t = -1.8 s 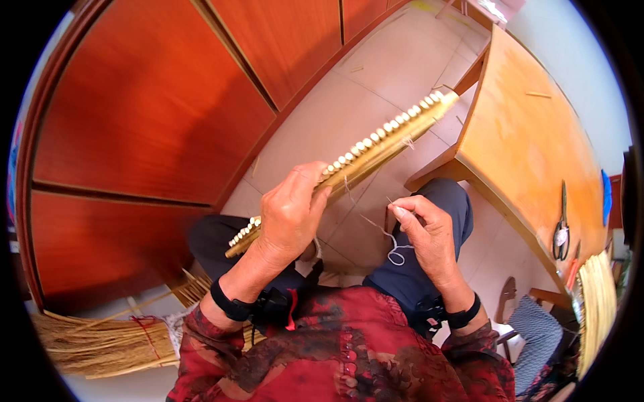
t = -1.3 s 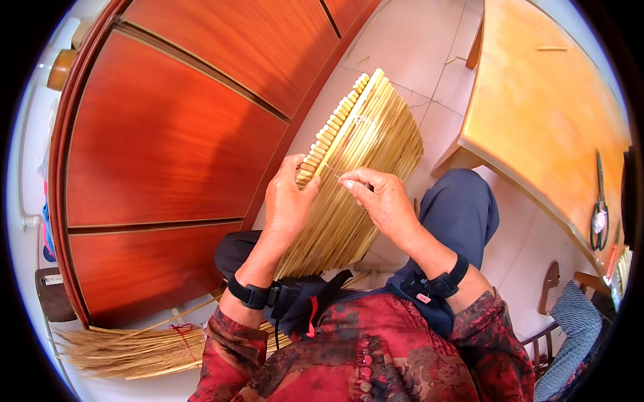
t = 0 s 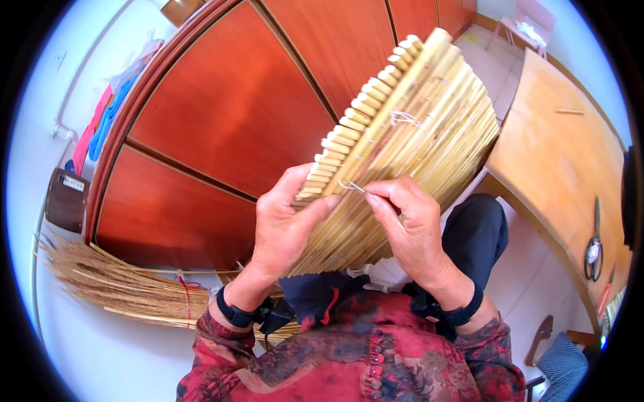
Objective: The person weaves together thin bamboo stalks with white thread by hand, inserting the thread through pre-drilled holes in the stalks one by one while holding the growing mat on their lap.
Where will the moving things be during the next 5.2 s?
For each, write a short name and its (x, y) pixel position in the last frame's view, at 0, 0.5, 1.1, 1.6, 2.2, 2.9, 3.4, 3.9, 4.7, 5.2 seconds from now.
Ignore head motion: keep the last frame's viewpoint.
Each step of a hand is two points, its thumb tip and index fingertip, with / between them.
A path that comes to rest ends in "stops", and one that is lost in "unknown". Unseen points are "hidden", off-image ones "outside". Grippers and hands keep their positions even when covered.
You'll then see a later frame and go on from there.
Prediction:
woven bamboo stalk mat: (387, 161) (400, 225) (378, 255) (376, 190) (394, 156) (390, 151) (389, 150) (388, 150) (383, 150) (383, 174)
needle with white thread: (358, 188) hidden hidden (392, 213) (352, 169) (337, 186) (341, 191) (339, 192) (336, 194) (355, 206)
left hand: (334, 199)/(325, 167) (354, 278)/(354, 264) (364, 319)/(371, 308) (345, 212)/(341, 182) (339, 180)/(337, 148) (326, 198)/(315, 160) (326, 199)/(314, 162) (327, 201)/(316, 165) (320, 204)/(308, 169) (336, 214)/(328, 185)
right hand: (370, 200)/(368, 193) (412, 285)/(407, 269) (442, 310)/(439, 283) (399, 228)/(395, 218) (367, 189)/(362, 172) (353, 208)/(348, 186) (355, 207)/(352, 189) (358, 208)/(351, 191) (352, 210)/(344, 193) (366, 218)/(361, 203)

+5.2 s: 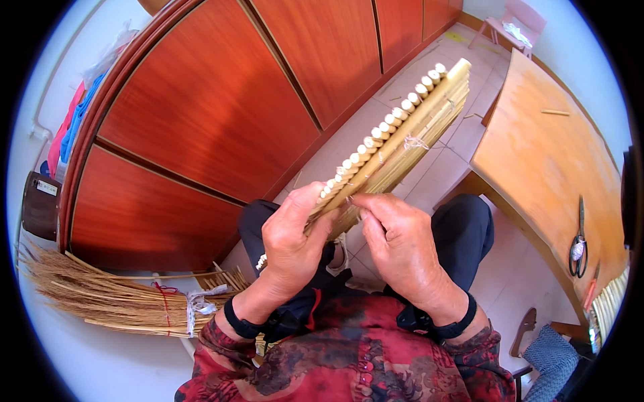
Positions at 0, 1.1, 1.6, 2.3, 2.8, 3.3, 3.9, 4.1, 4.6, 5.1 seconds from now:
woven bamboo stalk mat: (377, 171) (392, 204) (396, 196) (392, 196) (389, 195) (393, 200) (401, 198) (403, 196) (402, 195) (368, 178)
needle with white thread: (351, 203) (403, 214) (408, 208) (403, 207) (401, 206) (401, 211) (407, 221) (410, 230) (414, 217) (382, 190)
left hand: (328, 212)/(322, 181) (377, 216)/(383, 195) (382, 208)/(389, 184) (377, 208)/(384, 186) (376, 208)/(381, 186) (379, 211)/(385, 191) (387, 211)/(392, 190) (389, 210)/(395, 189) (388, 208)/(394, 189) (353, 169)/(355, 143)
right hand: (363, 216)/(357, 200) (413, 230)/(407, 221) (418, 222)/(414, 212) (412, 218)/(408, 210) (410, 217)/(405, 209) (406, 212)/(402, 205) (409, 204)/(405, 209) (413, 202)/(409, 207) (413, 196)/(403, 200) (438, 196)/(438, 185)

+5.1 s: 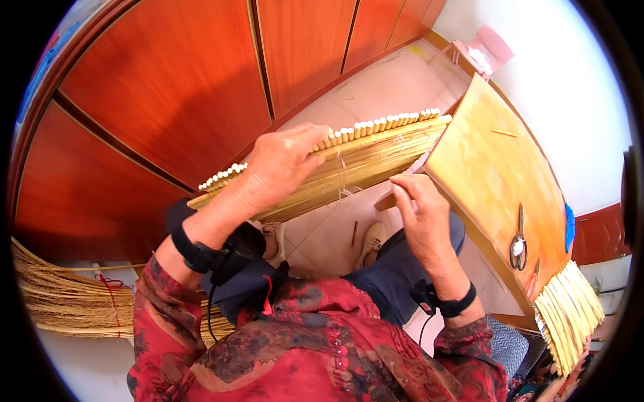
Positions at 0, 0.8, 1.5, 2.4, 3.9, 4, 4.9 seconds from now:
woven bamboo stalk mat: (332, 169) (284, 232) (282, 226) (277, 224) (277, 225) (279, 225) (267, 219)
needle with white thread: (344, 181) hidden hidden (291, 250) (337, 202) (323, 215) (293, 243)
left hand: (318, 159)/(324, 135) (267, 266)/(281, 256) (273, 269)/(279, 261) (274, 265)/(282, 258) (265, 259)/(272, 251) (267, 257)/(274, 249) (264, 257)/(269, 248)
right hand: (396, 190)/(397, 180) (311, 262)/(311, 261) (298, 259)/(299, 257) (295, 250)/(298, 248) (427, 108)/(423, 105) (350, 170)/(346, 167) (297, 247)/(300, 256)

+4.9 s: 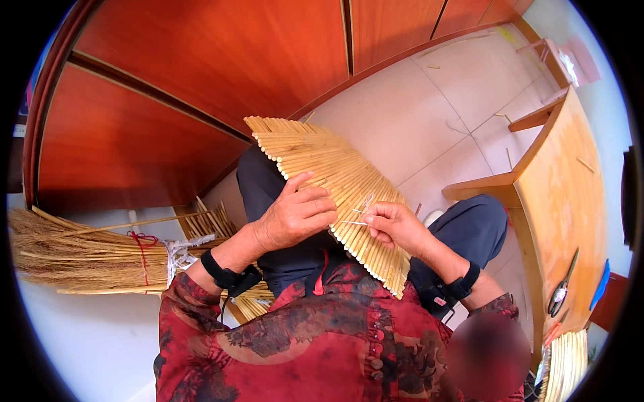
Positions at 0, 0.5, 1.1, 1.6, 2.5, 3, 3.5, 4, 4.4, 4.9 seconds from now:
needle with white thread: (359, 212) (390, 182) (389, 179) (405, 184) (371, 216) (370, 210) (358, 210) (338, 212) (333, 214) (331, 216)
left hand: (325, 223)/(333, 215) (331, 232)/(342, 226) (332, 237)/(337, 230) (294, 184)/(310, 162) (277, 176)/(296, 162) (282, 180)/(296, 154) (298, 207)/(318, 189) (306, 216)/(314, 210) stops
right hand: (363, 218)/(365, 228) (417, 149)/(405, 149) (400, 156)/(387, 158) (432, 187)/(428, 181) (330, 255)/(326, 247) (390, 210)/(383, 205) (361, 231)/(350, 230) (346, 220)/(344, 212) (345, 223)/(343, 214) (343, 224)/(337, 215)

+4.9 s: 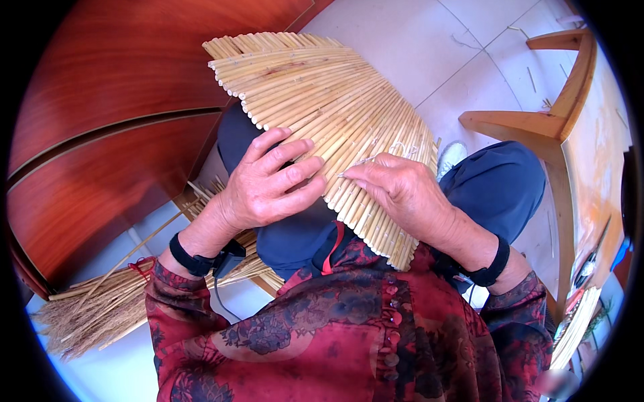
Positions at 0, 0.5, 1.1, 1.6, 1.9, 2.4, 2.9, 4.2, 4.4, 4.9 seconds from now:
woven bamboo stalk mat: (332, 121) (331, 120) (323, 116) (330, 112) (334, 119) (351, 186) (372, 153) (349, 160) (350, 159) (345, 164)
needle with white thread: (343, 176) (342, 174) (340, 172) (340, 168) (349, 163) (404, 158) (428, 142) hidden hidden hidden
left hand: (310, 187)/(318, 180) (311, 188)/(318, 179) (308, 188)/(315, 178) (309, 178)/(320, 162) (304, 152)/(311, 138) (332, 149)/(339, 129) (370, 121)/(380, 112) (365, 141)/(352, 127) (367, 141)/(353, 127) (363, 147)/(349, 136)
right hand: (361, 184)/(351, 174) (362, 182)/(352, 174) (368, 177)/(361, 174) (368, 177)/(363, 172) (377, 171)/(363, 157) (421, 166)/(412, 154) (441, 149)/(428, 134) (430, 151)/(415, 143) (429, 151)/(414, 142) (422, 158)/(407, 148)

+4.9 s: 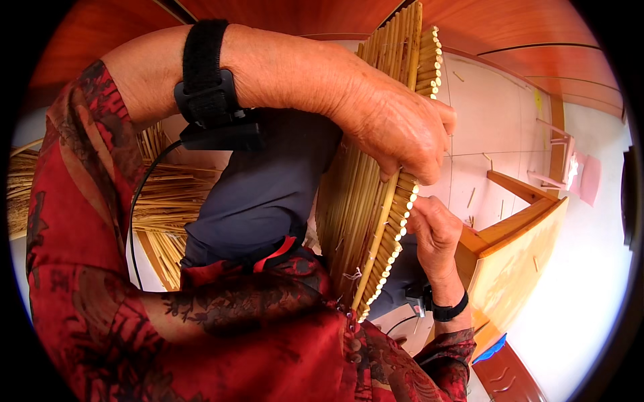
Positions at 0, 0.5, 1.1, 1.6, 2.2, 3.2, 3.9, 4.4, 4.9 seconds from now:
woven bamboo stalk mat: (374, 183) (370, 187) (365, 192) (370, 193) (376, 192) (366, 192) (367, 194) (363, 194) (358, 196)
right hand: (406, 210)/(405, 197) (403, 210)/(403, 198) (399, 212)/(397, 201) (402, 215)/(401, 206) (398, 216)/(396, 206) (393, 212)/(391, 201) (394, 211)/(392, 202) (390, 212)/(389, 205) (387, 213)/(395, 210)

